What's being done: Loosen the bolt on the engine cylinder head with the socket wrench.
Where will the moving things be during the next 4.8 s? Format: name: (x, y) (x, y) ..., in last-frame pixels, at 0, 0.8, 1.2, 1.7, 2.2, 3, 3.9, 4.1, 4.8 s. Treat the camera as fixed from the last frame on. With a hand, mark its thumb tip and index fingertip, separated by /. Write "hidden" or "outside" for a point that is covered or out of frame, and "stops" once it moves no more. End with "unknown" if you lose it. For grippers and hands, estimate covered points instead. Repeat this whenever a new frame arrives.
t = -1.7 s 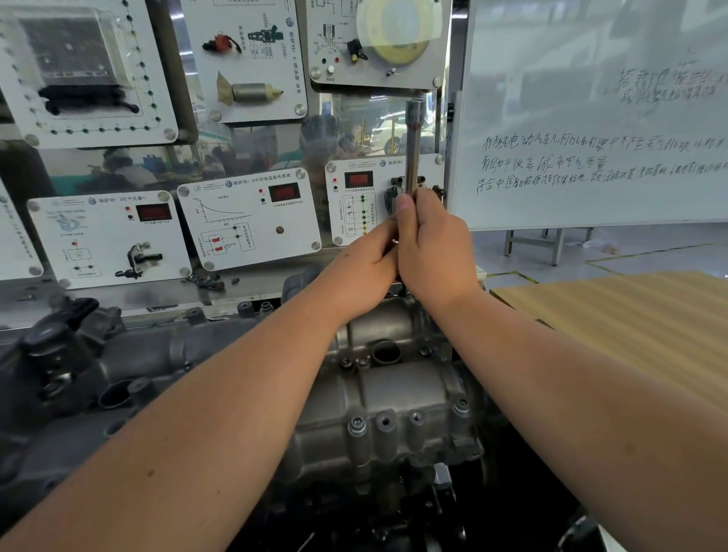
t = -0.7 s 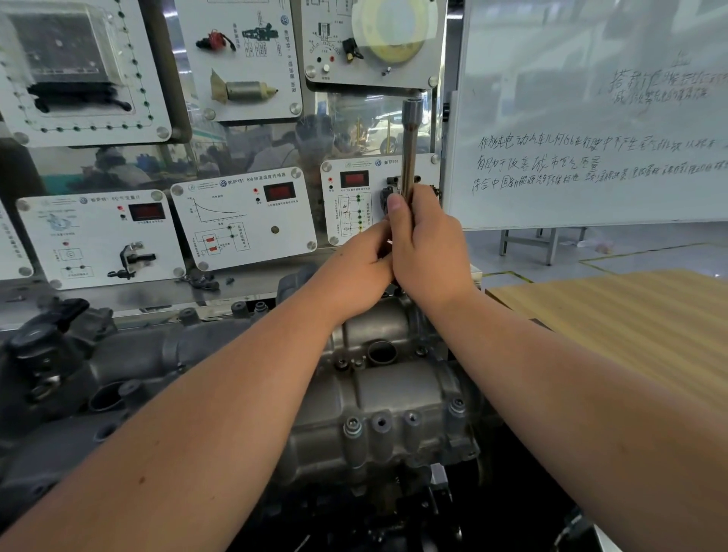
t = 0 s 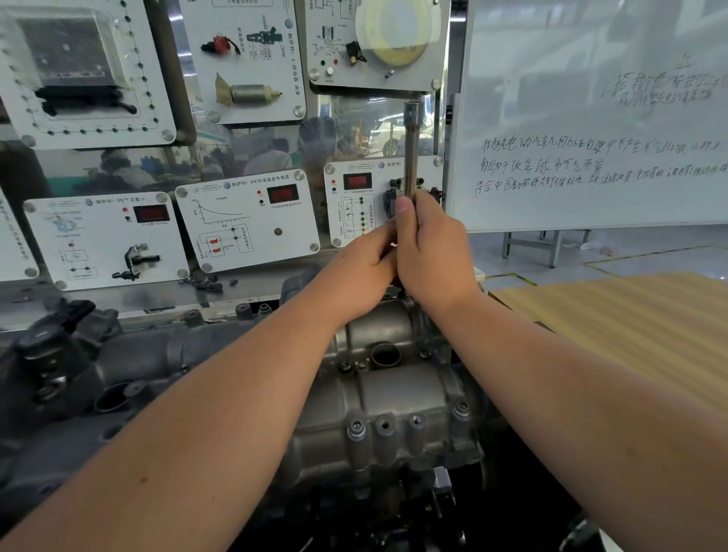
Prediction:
left hand: (406, 244)/(417, 217) (402, 249)/(415, 229) (402, 247)/(417, 231) (398, 248)/(416, 239) (405, 242)/(415, 217) (399, 248)/(414, 225) (404, 245)/(416, 225) (404, 245)/(414, 226) (404, 244)/(417, 220)
right hand: (401, 201)/(400, 226) (390, 205)/(397, 222) (385, 202)/(395, 196) (385, 203)/(392, 198) (395, 203)/(397, 228) (386, 205)/(393, 207) (396, 201)/(395, 208) (391, 203)/(396, 219) (397, 201)/(399, 233)

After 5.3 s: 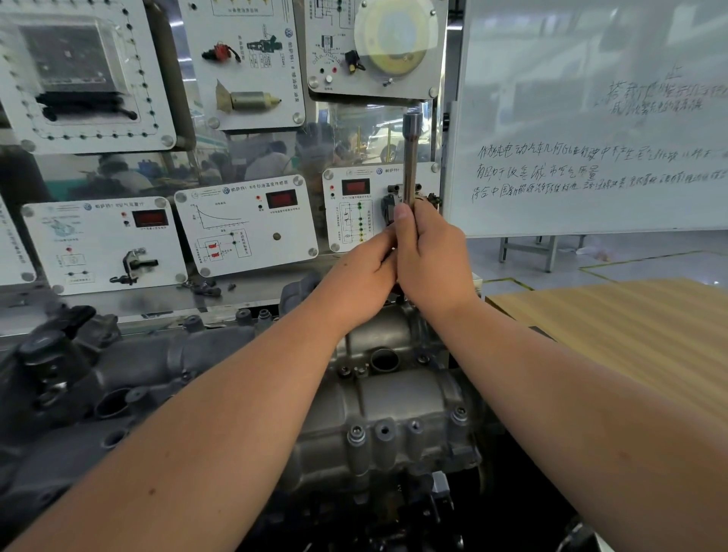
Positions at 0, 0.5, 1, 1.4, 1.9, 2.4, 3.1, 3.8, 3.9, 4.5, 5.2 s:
left hand: (406, 241)/(416, 222) (405, 245)/(414, 221) (405, 250)/(417, 228) (402, 253)/(414, 235) (400, 254)/(415, 234) (400, 254)/(418, 242) (398, 258)/(415, 236) (404, 246)/(416, 225) (403, 248)/(415, 226) (402, 247)/(417, 238) (401, 249)/(415, 236)
right hand: (400, 206)/(403, 237) (397, 208)/(393, 226) (397, 208)/(403, 234) (389, 209)/(392, 211) (385, 210)/(393, 196) (386, 209)/(392, 213) (391, 210)/(396, 225) (402, 207)/(402, 230) (403, 208)/(402, 230) (396, 206)/(395, 233) (387, 210)/(391, 208)

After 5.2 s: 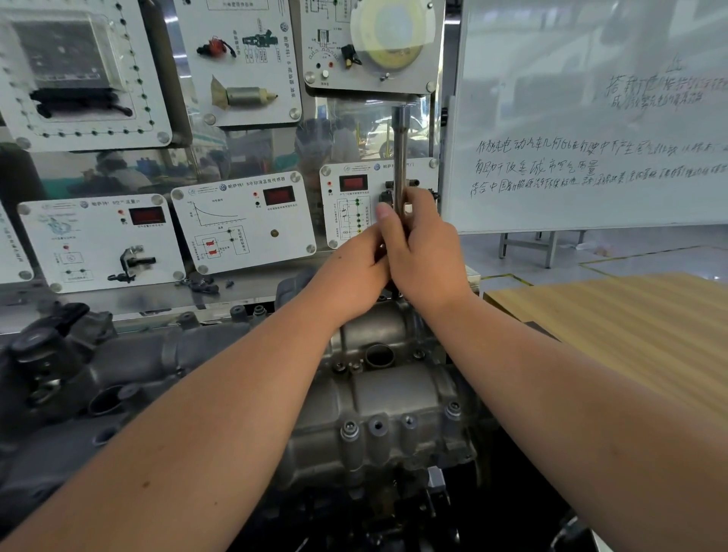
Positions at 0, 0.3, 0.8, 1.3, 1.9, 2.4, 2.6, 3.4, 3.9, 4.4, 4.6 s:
left hand: (396, 245)/(410, 232) (400, 240)/(412, 217) (396, 241)/(412, 235) (398, 246)/(410, 230) (396, 248)/(412, 227) (398, 245)/(413, 228) (399, 243)/(412, 229) (397, 248)/(413, 225) (397, 247)/(411, 223) (397, 245)/(411, 223) (400, 245)/(409, 217)
right hand: (381, 205)/(386, 203) (396, 203)/(393, 225) (390, 203)/(391, 224) (387, 205)/(389, 210) (385, 206)/(390, 197) (387, 205)/(391, 202) (395, 201)/(395, 225) (382, 205)/(389, 192) (387, 204)/(389, 205) (385, 204)/(384, 215) (388, 204)/(398, 230)

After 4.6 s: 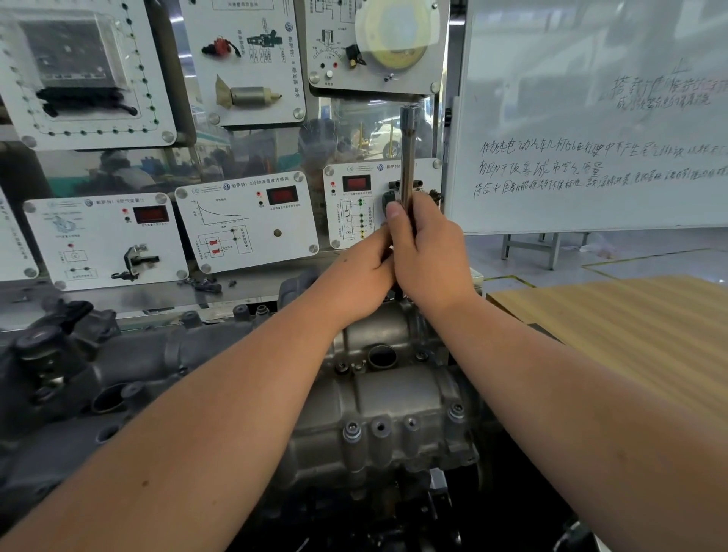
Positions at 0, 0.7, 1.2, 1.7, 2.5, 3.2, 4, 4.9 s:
long steel socket wrench: (406, 196) (406, 196) (410, 196) (408, 196) (402, 197) (405, 197) (402, 196) (352, 176)
left hand: (404, 245)/(413, 218) (403, 243)/(413, 216) (404, 243)/(416, 222) (404, 245)/(416, 222) (402, 249)/(417, 220) (404, 248)/(415, 223) (402, 244)/(414, 223) (380, 218)/(375, 235)
right hand: (392, 205)/(402, 230) (398, 204)/(397, 230) (399, 203)/(399, 230) (398, 204)/(397, 230) (387, 204)/(395, 197) (397, 203)/(396, 223) (400, 201)/(389, 215) (394, 281)/(397, 290)

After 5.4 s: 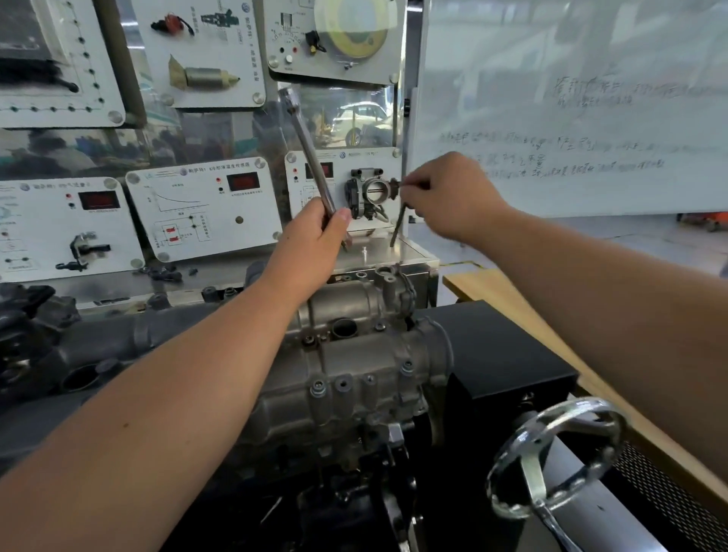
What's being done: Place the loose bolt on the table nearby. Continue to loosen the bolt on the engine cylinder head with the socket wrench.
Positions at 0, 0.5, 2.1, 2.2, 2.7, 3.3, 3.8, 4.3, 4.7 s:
long steel socket wrench: (317, 171) hidden hidden (292, 192) (240, 197) (285, 191) (284, 199) (293, 198) (295, 197)

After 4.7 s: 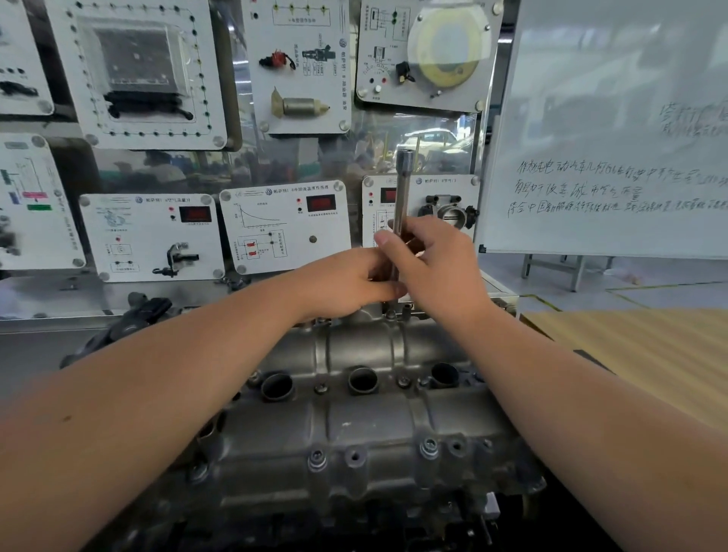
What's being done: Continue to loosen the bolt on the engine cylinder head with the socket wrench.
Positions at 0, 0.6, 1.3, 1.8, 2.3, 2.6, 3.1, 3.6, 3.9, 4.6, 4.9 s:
right hand: (381, 233)/(393, 253) (384, 232)/(385, 228) (384, 238)/(389, 245) (386, 234)/(390, 239) (389, 235)/(389, 228) (388, 233)/(396, 254) (389, 234)/(382, 232) (387, 232)/(389, 242) (392, 232)/(396, 251) (383, 234)/(387, 216) (386, 232)/(384, 232)

